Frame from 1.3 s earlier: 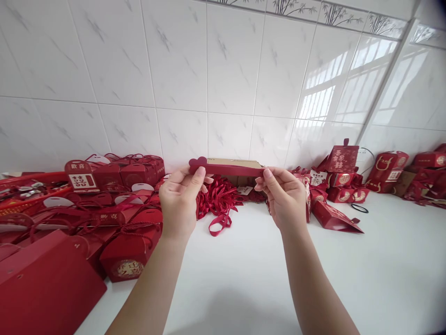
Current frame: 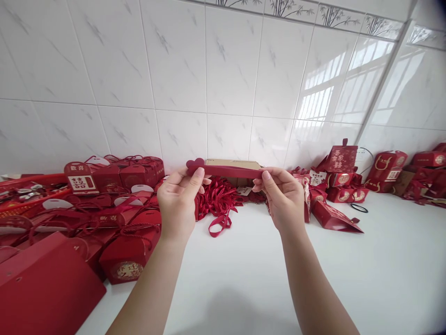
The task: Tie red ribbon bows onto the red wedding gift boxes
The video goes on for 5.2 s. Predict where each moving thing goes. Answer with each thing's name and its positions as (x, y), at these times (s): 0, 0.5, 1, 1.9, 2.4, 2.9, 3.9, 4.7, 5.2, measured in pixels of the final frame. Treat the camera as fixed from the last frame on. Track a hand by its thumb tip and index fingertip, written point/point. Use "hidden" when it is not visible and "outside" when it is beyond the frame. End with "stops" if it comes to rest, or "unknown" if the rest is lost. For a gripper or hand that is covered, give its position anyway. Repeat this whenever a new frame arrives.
dark red strap with heart-shaped end: (226, 171) (226, 171) (226, 171) (227, 171) (227, 172) (227, 173) (246, 205) (245, 207) (240, 207)
left hand: (204, 171)/(199, 168) (204, 171)/(199, 169) (204, 171)/(198, 170) (204, 171)/(199, 168) (204, 171)/(200, 168) (205, 172)/(200, 167) (227, 183)/(230, 181) (226, 182)/(226, 185) (224, 181)/(224, 184)
right hand: (265, 174)/(261, 172) (267, 173)/(262, 172) (264, 174)/(261, 172) (267, 175)/(263, 172) (267, 174)/(264, 175) (264, 174)/(260, 176) (237, 192)/(236, 200) (233, 194)/(236, 203) (233, 194)/(232, 202)

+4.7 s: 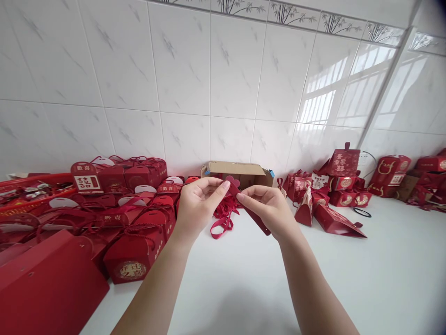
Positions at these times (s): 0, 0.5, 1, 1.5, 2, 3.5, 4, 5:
bunch of red triangular gift bags: (45, 285) (45, 285) (45, 285) (45, 285) (45, 285) (251, 239) (262, 217) (255, 207)
left hand: (231, 183)/(230, 186) (229, 182)/(228, 185) (184, 167)/(177, 162) (216, 183)/(217, 179) unknown
right hand: (238, 196)/(239, 204) (237, 196)/(235, 203) (249, 195)/(249, 195) (222, 197)/(223, 192) outside/(110, 321) (272, 264)/(271, 236) (282, 233)/(281, 217) (274, 227)/(273, 214)

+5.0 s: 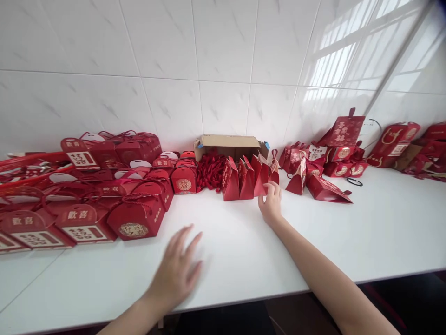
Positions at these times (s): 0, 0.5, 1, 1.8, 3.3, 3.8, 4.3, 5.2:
bunch of red triangular gift bags: (246, 180) (238, 173) stops
red gift box with gold emblem and cord handles: (136, 219) (149, 225) (215, 243) (211, 243) (211, 243) (210, 244) (216, 227) (215, 226)
red satin ribbon: hidden hidden hidden (218, 193) (197, 203) (214, 208) (260, 222) (254, 240)
left hand: (195, 259)/(201, 235) (152, 238)/(140, 224) (199, 251)/(200, 226) (187, 202)/(192, 208) unknown
right hand: (262, 196)/(262, 185) (245, 208)/(241, 196) (234, 213)/(218, 227) (216, 200)/(215, 194) (204, 198)/(200, 202) unknown

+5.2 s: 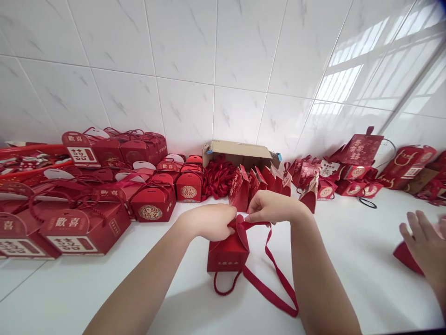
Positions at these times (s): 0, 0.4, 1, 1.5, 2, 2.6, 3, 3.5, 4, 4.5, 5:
red gift box with gold emblem and cord handles: (228, 248) (227, 248) (227, 248) (227, 245) (226, 245) (224, 238) (225, 241) (226, 244) (228, 245) (231, 249) (234, 285)
red satin ribbon: (280, 274) (280, 273) (280, 274) (282, 270) (251, 229) (246, 238) (248, 242) (256, 249) (256, 246) (222, 219) (235, 250)
left hand: (230, 230)/(227, 230) (233, 227)/(229, 227) (237, 226)/(232, 229) (228, 190)/(225, 199) (220, 234)/(211, 220) (207, 209)/(212, 206) (205, 216)/(213, 211) (212, 213)/(212, 216) (209, 222)/(214, 225) (151, 248)/(156, 242) (220, 252)/(207, 266)
right hand: (249, 222)/(265, 220) (246, 222)/(263, 221) (245, 221)/(261, 222) (238, 205)/(230, 202) (325, 159)/(326, 162) (229, 207)/(244, 212) (223, 210)/(235, 215) (219, 212)/(230, 217) (219, 219)/(222, 226) (252, 222)/(248, 215) (248, 259)/(255, 263)

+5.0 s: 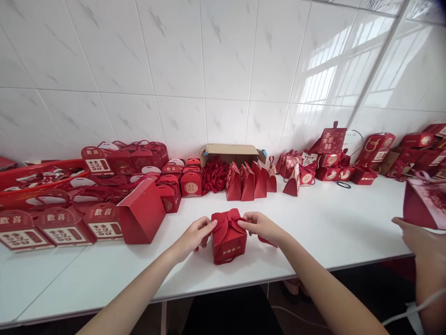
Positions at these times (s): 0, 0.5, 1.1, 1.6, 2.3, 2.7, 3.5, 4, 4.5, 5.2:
red gift box with gold emblem and cord handles: (229, 237) (230, 241) (226, 246) (226, 246) (226, 246) (226, 246) (226, 246) (226, 246) (226, 246) (219, 242)
red satin ribbon: (229, 219) (228, 220) (226, 222) (222, 220) (224, 220) (224, 220) (223, 192) (216, 192) (216, 191) (219, 223)
left hand: (218, 219)/(210, 231) (195, 230)/(187, 236) (206, 252)/(211, 234) (182, 228)/(180, 226) (174, 173)/(179, 172) (202, 159)/(201, 158) (229, 183)/(220, 161) (213, 178)/(216, 172) (212, 178)/(211, 178) (167, 238)/(175, 233)
right hand: (238, 222)/(244, 227) (255, 211)/(267, 219) (248, 228)/(235, 230) (267, 213)/(263, 213) (271, 171)/(264, 173) (249, 158)/(244, 162) (231, 179)/(229, 189) (234, 188)/(218, 192) (235, 190)/(220, 192) (281, 226)/(279, 228)

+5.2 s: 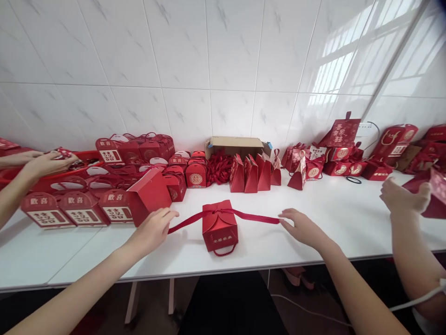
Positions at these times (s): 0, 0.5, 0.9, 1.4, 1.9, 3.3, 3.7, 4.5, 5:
red satin ribbon: (220, 211) (218, 211) (221, 213) (228, 215) (231, 215) (222, 211) (224, 203) (224, 208) (225, 208)
left hand: (172, 222)/(179, 219) (214, 213)/(210, 206) (216, 214)/(205, 210) (217, 217)/(194, 221) (221, 213)/(216, 208) (215, 210)/(206, 222) (238, 189)/(231, 201) (221, 210)/(221, 212) (222, 209)/(221, 212)
right hand: (282, 217)/(280, 219) (223, 223)/(217, 201) (232, 211)/(232, 199) (241, 213)/(249, 221) (249, 210)/(257, 219) (228, 209)/(228, 211) (223, 214)/(221, 214) (227, 207)/(233, 205) (230, 212)/(224, 213)

